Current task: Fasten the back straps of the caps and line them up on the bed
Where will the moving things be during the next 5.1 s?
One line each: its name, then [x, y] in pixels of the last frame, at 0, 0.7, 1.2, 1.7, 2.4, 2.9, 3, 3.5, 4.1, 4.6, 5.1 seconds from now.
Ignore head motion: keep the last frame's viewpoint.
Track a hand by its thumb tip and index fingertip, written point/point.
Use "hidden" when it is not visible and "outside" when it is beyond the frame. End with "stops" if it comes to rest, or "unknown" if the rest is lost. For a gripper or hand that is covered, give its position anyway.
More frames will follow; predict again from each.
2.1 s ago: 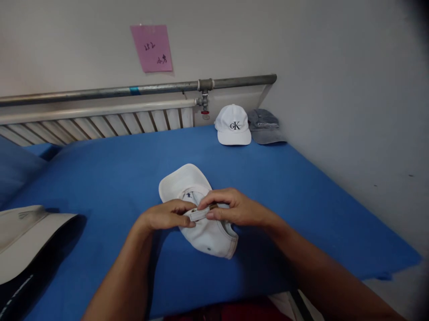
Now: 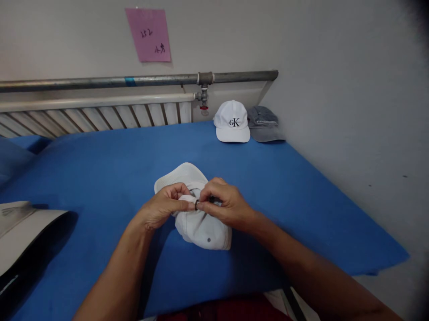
white cap with small dark polo logo: [195, 208] [195, 207] [195, 206] [196, 208] [198, 207] [196, 208] [198, 208] [187, 212] [197, 215] [178, 230] [175, 189]
left hand: [196, 206]/[187, 199] [196, 203]/[186, 196] [196, 199]/[186, 195] [192, 204]/[196, 204] [190, 200]/[194, 195] [197, 211]/[188, 216] [199, 213]/[197, 214] [164, 196]/[167, 199] [165, 195]/[166, 201] [128, 201]/[135, 214] [136, 170]/[151, 166]
right hand: [199, 203]/[203, 205] [202, 201]/[203, 202] [200, 198]/[198, 196] [200, 203]/[202, 205] [202, 200]/[204, 203] [204, 207]/[204, 210] [203, 207]/[205, 210] [218, 204]/[215, 204] [237, 186]/[234, 192] [208, 196]/[198, 189] [208, 185]/[209, 187]

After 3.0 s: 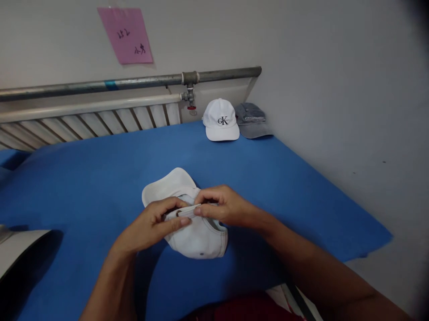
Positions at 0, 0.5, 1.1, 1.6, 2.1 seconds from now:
white cap with small dark polo logo: [188, 214] [176, 219] [186, 222] [168, 239] [162, 196]
left hand: [189, 219]/[188, 219] [148, 205]/[153, 208] [151, 204]/[154, 209] [105, 217]/[119, 228] [119, 179]/[135, 173]
right hand: [193, 212]/[195, 215] [208, 207]/[205, 207] [225, 188]/[222, 194] [200, 199]/[188, 192] [196, 189]/[198, 191]

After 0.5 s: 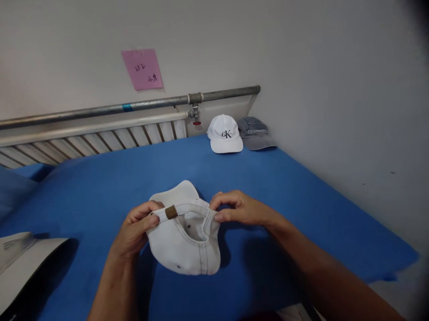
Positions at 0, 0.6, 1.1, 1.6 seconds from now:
white cap with small dark polo logo: [184, 229] [194, 232] [176, 249] [172, 207]
left hand: [160, 215]/[164, 218] [162, 214]/[164, 219] [126, 225]/[134, 236] [134, 191]/[148, 186]
right hand: [214, 218]/[211, 218] [229, 200]/[227, 205] [206, 210]/[195, 204] [203, 201]/[204, 202]

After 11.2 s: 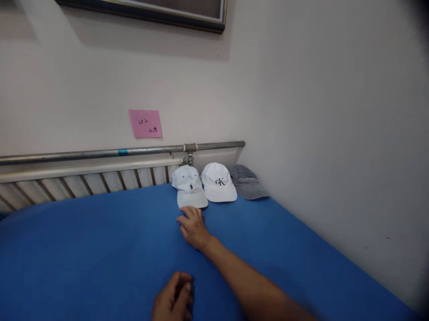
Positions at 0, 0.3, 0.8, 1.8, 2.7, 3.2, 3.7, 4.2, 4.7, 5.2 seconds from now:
beige cap: outside outside outside [175, 266] [158, 279] [161, 290] [153, 283] [159, 293] [163, 290] [165, 291]
left hand: [191, 278]/[191, 281] [176, 274]/[173, 279] outside [122, 276]/[118, 258] outside outside [114, 299]/[115, 289] [139, 310]/[138, 303] [145, 314]/[146, 308] [151, 305]/[153, 293]
right hand: [181, 226]/[175, 221] [175, 257]/[166, 258] [171, 274]/[164, 276] [204, 263]/[196, 252] [201, 265]/[197, 268] [189, 313]/outside [208, 315]/[180, 316] [184, 318]/[176, 317] [187, 300]/[184, 293] [178, 308]/[176, 310]

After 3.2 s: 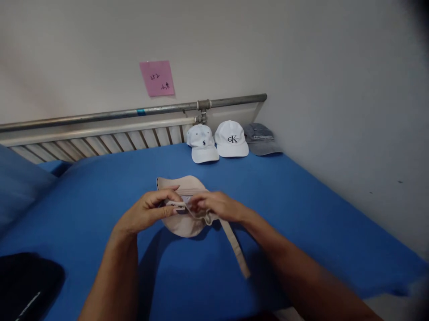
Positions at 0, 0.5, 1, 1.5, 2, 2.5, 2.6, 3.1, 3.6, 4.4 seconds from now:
left hand: [178, 209]/[181, 207] [155, 193]/[154, 192] [170, 203]/[169, 203] [174, 204]/[175, 205] [177, 201]/[178, 199] [176, 204]/[175, 201] [177, 204]/[175, 202] [177, 206]/[177, 203] [179, 206]/[179, 203] [182, 204]/[181, 203]
right hand: [202, 208]/[197, 215] [215, 211]/[196, 207] [198, 205]/[193, 206] [201, 202]/[199, 200] [195, 203]/[193, 205] [192, 204]/[192, 206] [192, 204]/[193, 207] [190, 208]/[191, 211] stops

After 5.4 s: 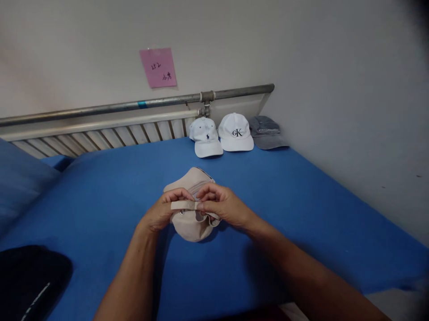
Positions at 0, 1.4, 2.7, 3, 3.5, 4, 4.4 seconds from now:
left hand: [192, 203]/[190, 201] [195, 206]/[188, 200] [190, 219]/[184, 220] [190, 218]/[184, 217] [190, 213]/[184, 212] [194, 214]/[193, 209] [191, 213]/[191, 202]
right hand: [197, 206]/[198, 198] [193, 213]/[193, 204] [190, 217]/[202, 218] [191, 212]/[203, 217] [196, 208]/[196, 201] [197, 210]/[191, 213] [196, 220]/[196, 217]

